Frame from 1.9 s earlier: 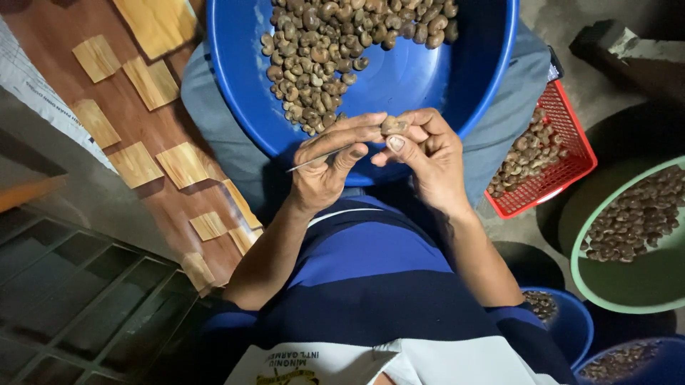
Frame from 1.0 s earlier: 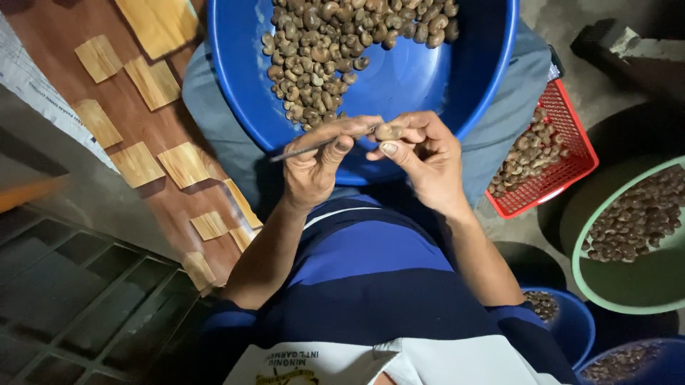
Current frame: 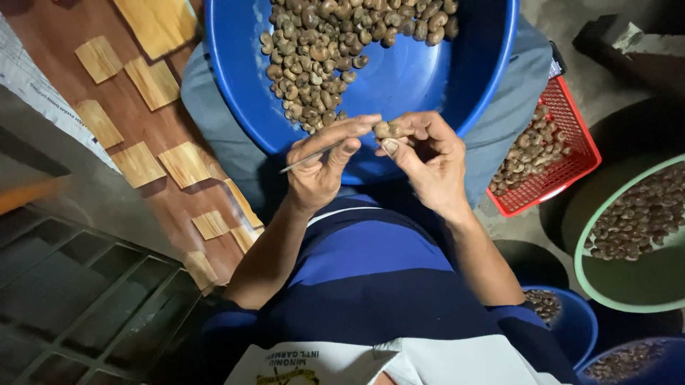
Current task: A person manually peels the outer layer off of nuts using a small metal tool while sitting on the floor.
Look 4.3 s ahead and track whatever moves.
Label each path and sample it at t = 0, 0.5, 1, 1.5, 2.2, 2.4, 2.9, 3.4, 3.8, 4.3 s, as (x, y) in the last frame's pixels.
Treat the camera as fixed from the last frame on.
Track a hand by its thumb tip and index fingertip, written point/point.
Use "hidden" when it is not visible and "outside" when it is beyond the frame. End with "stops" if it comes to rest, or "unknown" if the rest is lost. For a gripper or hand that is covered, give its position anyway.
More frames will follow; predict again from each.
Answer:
left hand: (358, 139)/(370, 125) (369, 145)/(378, 132) (371, 146)/(381, 132) (370, 145)/(380, 131) (365, 147)/(377, 136) (364, 150)/(377, 135) (372, 153)/(381, 140) (362, 146)/(373, 127) (367, 148)/(378, 134) (361, 144)/(376, 133)
right hand: (385, 140)/(392, 126) (389, 139)/(397, 124) (388, 139)/(400, 128) (381, 139)/(395, 127) (399, 139)/(399, 111) (397, 142)/(394, 109) (396, 146)/(399, 115) (383, 147)/(392, 112) (377, 144)/(392, 120) (381, 144)/(395, 126)

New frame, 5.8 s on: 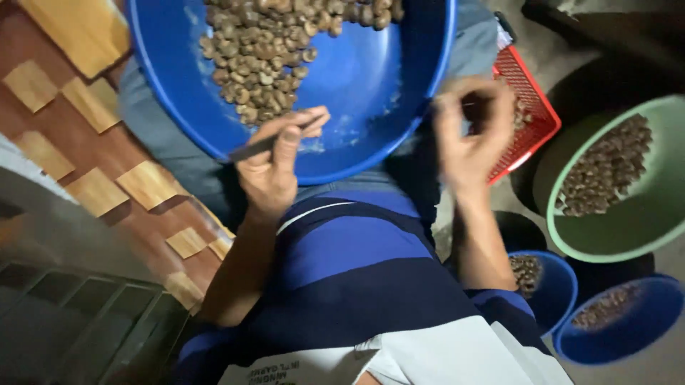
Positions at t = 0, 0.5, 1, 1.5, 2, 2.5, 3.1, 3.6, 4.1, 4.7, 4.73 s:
small metal knife: (274, 138) (247, 128) (229, 133) (237, 139) (249, 157) (263, 166) (269, 164) (276, 168) (275, 169) (274, 163) (274, 163)
tan cashew nut: hidden hidden hidden hidden (311, 110) (325, 119) (333, 120) stops
left hand: (294, 127)/(311, 119) (264, 116)/(283, 100) (248, 121)/(256, 100) (257, 127)/(266, 109) (281, 138)/(286, 124) (301, 143)/(306, 124) (310, 145)/(318, 130) (313, 145)/(320, 129) (308, 143)/(316, 124) (310, 137)/(314, 121) (312, 139)/(316, 122)
right hand: (441, 92)/(452, 88) (515, 123)/(527, 114) (316, 118)/(309, 107) (336, 126)/(317, 115) (317, 118)/(307, 100) (328, 136)/(321, 97) (333, 136)/(325, 103) (342, 133)/(329, 102) (347, 122)/(331, 107) (349, 116)/(333, 103) (351, 116)/(335, 102)

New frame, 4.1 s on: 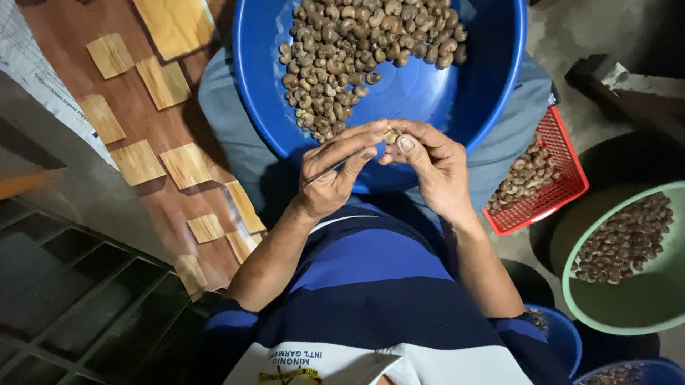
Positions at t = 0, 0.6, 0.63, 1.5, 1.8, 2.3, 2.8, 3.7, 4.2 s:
small metal knife: (336, 165) (334, 160) (334, 160) (337, 159) (338, 160) (329, 152) (331, 153) (334, 157) (337, 159)

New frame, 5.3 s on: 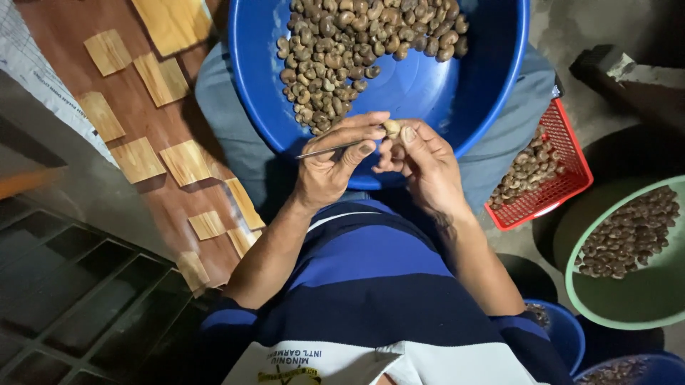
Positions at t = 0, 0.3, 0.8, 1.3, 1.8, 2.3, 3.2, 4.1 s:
small metal knife: (334, 149) (334, 146) (331, 143) (332, 145) (335, 144) (335, 151) (334, 151) (161, 94)
left hand: (372, 142)/(381, 131) (371, 140)/(380, 127) (366, 138)/(376, 128) (372, 141)/(381, 133) (367, 138)/(378, 127) (376, 145)/(383, 133) (369, 146)/(376, 139) (163, 84)/(181, 84)
right hand: (410, 131)/(391, 125) (398, 137)/(393, 122) (397, 136)/(392, 120) (382, 148)/(386, 136) (395, 134)/(397, 123) (387, 146)/(393, 138) (385, 145)/(396, 138) (542, 140)/(580, 129)

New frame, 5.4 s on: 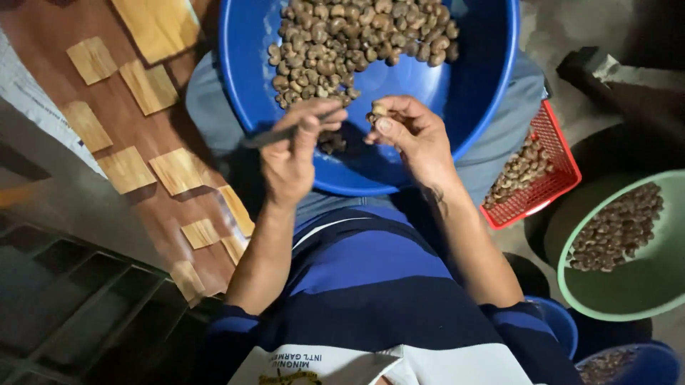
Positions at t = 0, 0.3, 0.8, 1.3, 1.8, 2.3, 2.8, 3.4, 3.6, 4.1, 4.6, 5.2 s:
small metal knife: (290, 130) (353, 151) (351, 152) (346, 149) (343, 152) (344, 153) (341, 150) (342, 149) (347, 154) (340, 150) (346, 158) (348, 163)
brown cashew nut: (378, 112) (402, 126) (403, 129) (403, 129) (397, 132) (397, 132) (398, 134) (396, 140) stops
left hand: (309, 116)/(332, 108) (386, 144)/(401, 127) (382, 144)/(392, 129) (375, 140)/(387, 131) (374, 141)/(388, 130) (374, 142)/(387, 132) (372, 141)/(384, 132) (370, 139)/(384, 131) (378, 145)/(389, 135) (372, 139)/(383, 131) (380, 148)/(390, 138) (387, 150)/(395, 139)
right hand: (382, 121)/(380, 105) (402, 139)/(403, 117) (401, 143)/(406, 116) (402, 140)/(406, 117) (391, 144)/(399, 128) (391, 145)/(400, 130) (393, 141)/(401, 127) (392, 142)/(398, 132) (391, 143)/(400, 131) (388, 147)/(400, 134) (390, 150)/(403, 125) (387, 150)/(400, 127)

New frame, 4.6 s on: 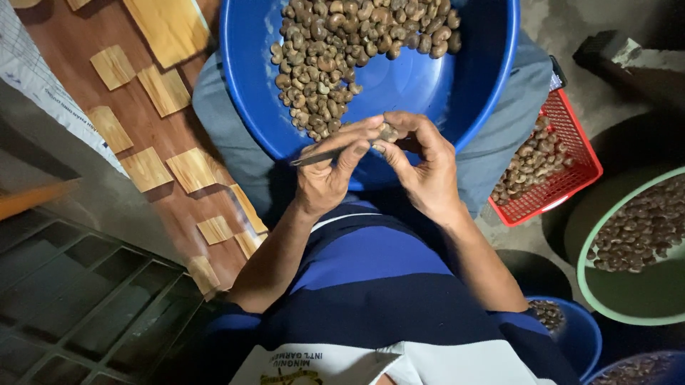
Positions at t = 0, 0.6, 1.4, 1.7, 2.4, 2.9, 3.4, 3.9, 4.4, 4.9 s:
right hand: (378, 144)/(390, 118) (375, 144)/(387, 119) (377, 141)/(390, 118) (377, 143)/(389, 122) (387, 147)/(388, 126) (390, 150)/(382, 134) (382, 150)/(381, 138) (377, 151)/(383, 144) (376, 149)/(382, 135) (386, 143)/(387, 131)

